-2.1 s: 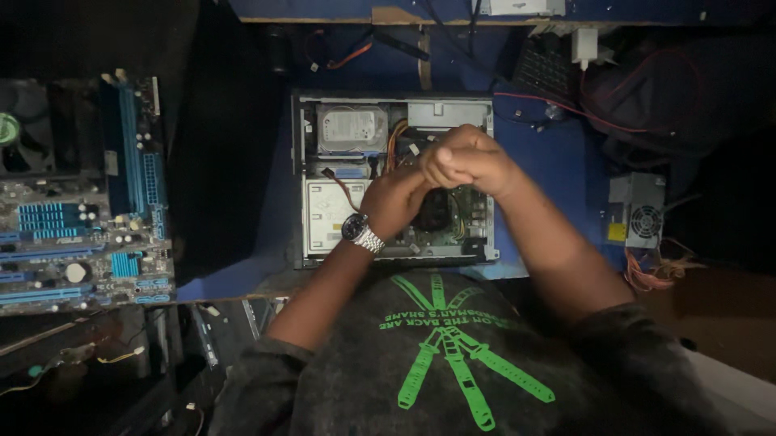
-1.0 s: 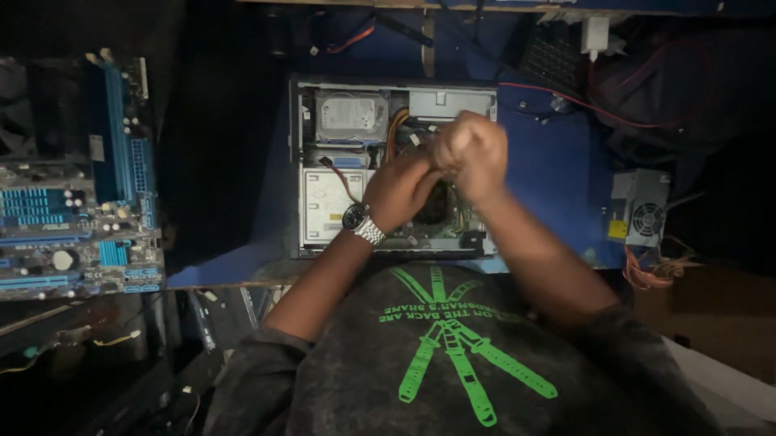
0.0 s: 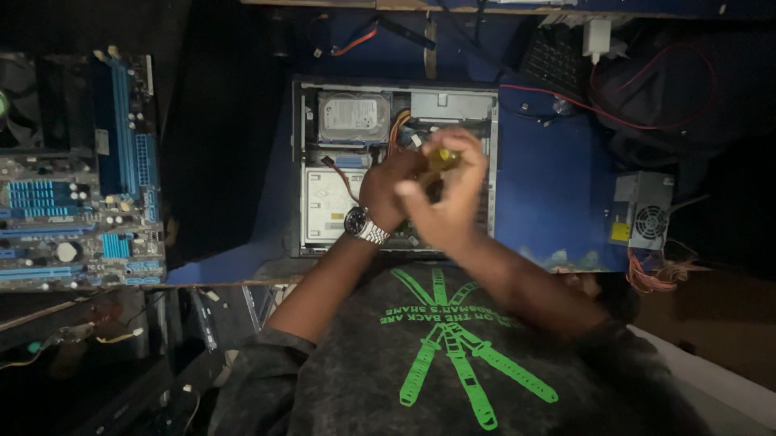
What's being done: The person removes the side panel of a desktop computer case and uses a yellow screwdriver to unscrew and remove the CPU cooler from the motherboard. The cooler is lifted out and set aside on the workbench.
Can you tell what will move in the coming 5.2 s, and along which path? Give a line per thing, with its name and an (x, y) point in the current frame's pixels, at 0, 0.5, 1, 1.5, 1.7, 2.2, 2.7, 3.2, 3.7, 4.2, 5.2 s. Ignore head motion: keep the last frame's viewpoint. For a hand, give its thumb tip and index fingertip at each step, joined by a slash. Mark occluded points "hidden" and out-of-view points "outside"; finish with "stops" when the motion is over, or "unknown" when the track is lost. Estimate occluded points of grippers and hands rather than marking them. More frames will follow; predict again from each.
yellow screwdriver: (441, 160) (442, 160) (446, 163) (437, 212) (405, 208) (374, 201) (404, 175) (425, 151) (472, 187) (457, 194) (454, 206)
left hand: (434, 176)/(429, 165) (427, 177)/(431, 163) (425, 178)/(426, 170) (424, 219)/(429, 201) (410, 211)/(412, 203) (393, 193)/(392, 185) (405, 189)/(398, 181) (419, 180)/(411, 161) (430, 215)/(431, 203) (430, 218)/(433, 207) (430, 221)/(429, 211)
right hand: (408, 176)/(448, 151) (425, 164)/(431, 157) (458, 143)/(439, 157) (422, 203)/(422, 211) (402, 208)/(411, 195) (353, 205)/(380, 209) (395, 167)/(399, 171) (397, 162)/(411, 140) (449, 181)/(455, 206) (433, 190)/(441, 212) (425, 204)/(431, 214)

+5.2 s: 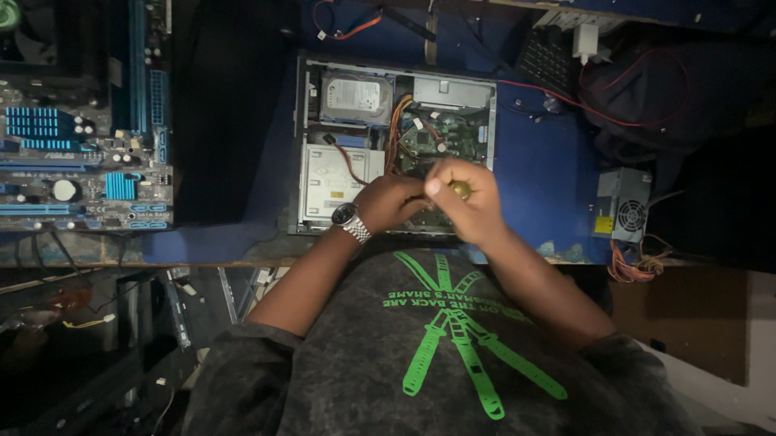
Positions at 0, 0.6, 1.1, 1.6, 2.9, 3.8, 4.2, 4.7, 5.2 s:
yellow screwdriver: (457, 190) (456, 196) (446, 189) hidden hidden (443, 199) (446, 204) (450, 211) (455, 219)
right hand: (434, 181)/(438, 193) (448, 190)/(452, 207) (430, 189)/(436, 184) (448, 195)/(472, 219) (472, 188)/(475, 210) (434, 204)/(437, 194) (450, 187)/(457, 220) (461, 197)/(473, 224) (439, 212)/(444, 219)

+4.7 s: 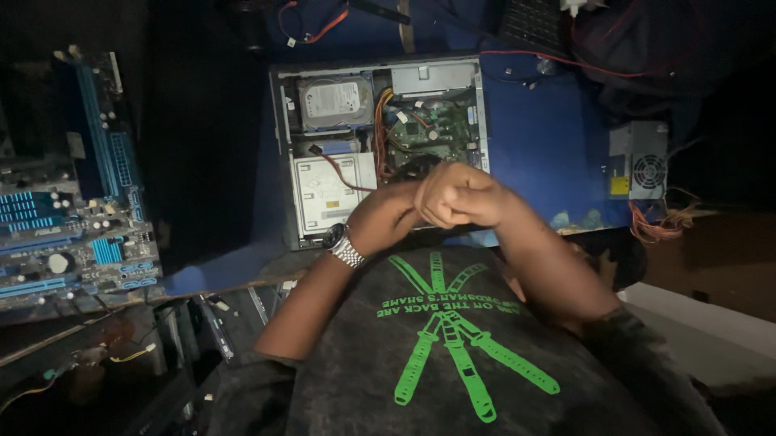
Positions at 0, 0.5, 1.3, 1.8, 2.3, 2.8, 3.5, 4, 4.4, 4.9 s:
yellow screwdriver: (444, 204) (449, 211) hidden hidden (445, 207) (445, 200) (470, 152) hidden hidden hidden
left hand: (421, 212)/(427, 200) (426, 213)/(423, 200) (423, 213)/(425, 204) (426, 213)/(430, 203) (422, 211)/(423, 191) (423, 205)/(416, 192) (457, 161)/(465, 147) (450, 149)/(457, 139) (456, 151)/(467, 141) (464, 153)/(472, 145)
right hand: (444, 194)/(466, 217) (424, 214)/(434, 216) (449, 181)/(459, 219) (452, 191)/(454, 214) (427, 231)/(431, 213) (422, 221)/(437, 194) (514, 119)/(491, 150) (496, 101)/(485, 132) (524, 94)/(509, 128) (534, 95)/(516, 130)

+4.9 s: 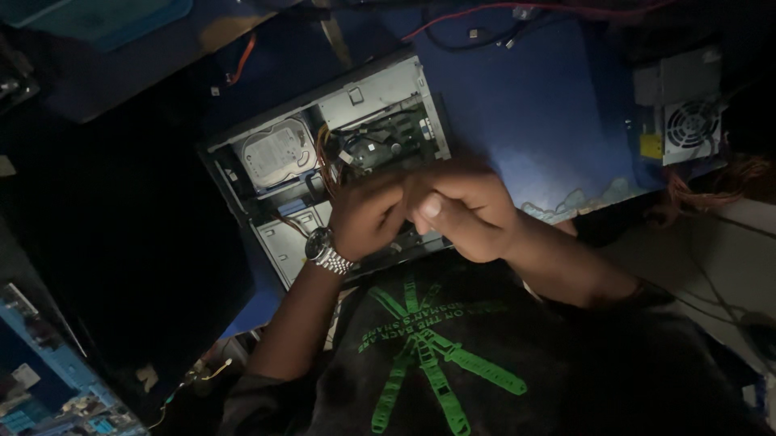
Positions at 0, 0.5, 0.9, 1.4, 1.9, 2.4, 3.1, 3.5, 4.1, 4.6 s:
yellow screwdriver: hidden hidden hidden hidden hidden hidden (414, 206) (408, 183) hidden hidden
left hand: (410, 201)/(415, 191) (408, 201)/(416, 190) (407, 201)/(416, 186) (408, 204)/(419, 188) (409, 202)/(416, 186) (406, 197)/(412, 189) (411, 207)/(409, 187) (410, 181)/(408, 166) (411, 184)/(408, 174) (418, 185)/(410, 165)
right hand: (426, 202)/(427, 226) (423, 199)/(424, 221) (420, 207)/(421, 229) (427, 202)/(426, 227) (423, 199)/(422, 224) (422, 204)/(421, 226) (385, 228)/(396, 228) (390, 173)/(391, 198) (361, 178)/(392, 206) (403, 167)/(441, 180)

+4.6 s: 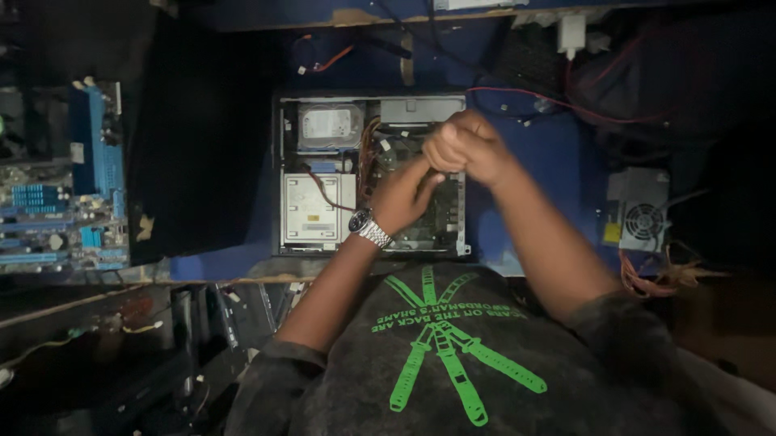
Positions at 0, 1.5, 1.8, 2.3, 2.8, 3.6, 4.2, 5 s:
yellow screwdriver: hidden (438, 158) (435, 181) (438, 188) (432, 175) (277, 231) (262, 243) (320, 207)
left hand: (436, 180)/(436, 163) (425, 177)/(420, 164) (426, 198)/(425, 184) (427, 198)/(430, 177) (425, 193)/(424, 181) (330, 215)/(324, 211) (306, 233)/(300, 229) (365, 205)/(363, 199)
right hand: (450, 125)/(466, 158) (421, 158)/(430, 151) (414, 169)/(422, 174) (416, 184)/(423, 180) (426, 175)/(409, 163) (409, 230)/(401, 174) (413, 222)/(404, 169) (440, 203)/(452, 173)

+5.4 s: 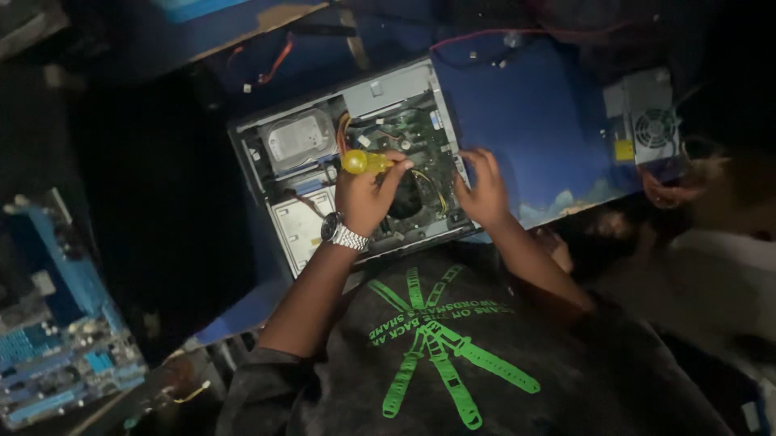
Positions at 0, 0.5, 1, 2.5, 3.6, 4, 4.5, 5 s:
yellow screwdriver: (367, 162) (371, 154) (388, 161) hidden (377, 166) (285, 276) (289, 258) (314, 220)
black CPU cooler fan with heatsink: (404, 196) (404, 196) (404, 196) hidden (418, 196) (397, 196) (424, 200) (432, 179)
left hand: (408, 165)/(402, 158) (410, 163)/(401, 156) (417, 166)/(410, 160) (417, 175)/(419, 159) (416, 175)/(414, 158) (325, 238)/(322, 234) (320, 252)/(324, 246) (326, 247)/(328, 244)
right hand: (456, 173)/(463, 151) (453, 175)/(460, 153) (453, 175)/(461, 151) (425, 134)/(417, 163) (429, 211)/(420, 161) (415, 215)/(395, 167) (428, 229)/(427, 170) (439, 186)/(438, 154)

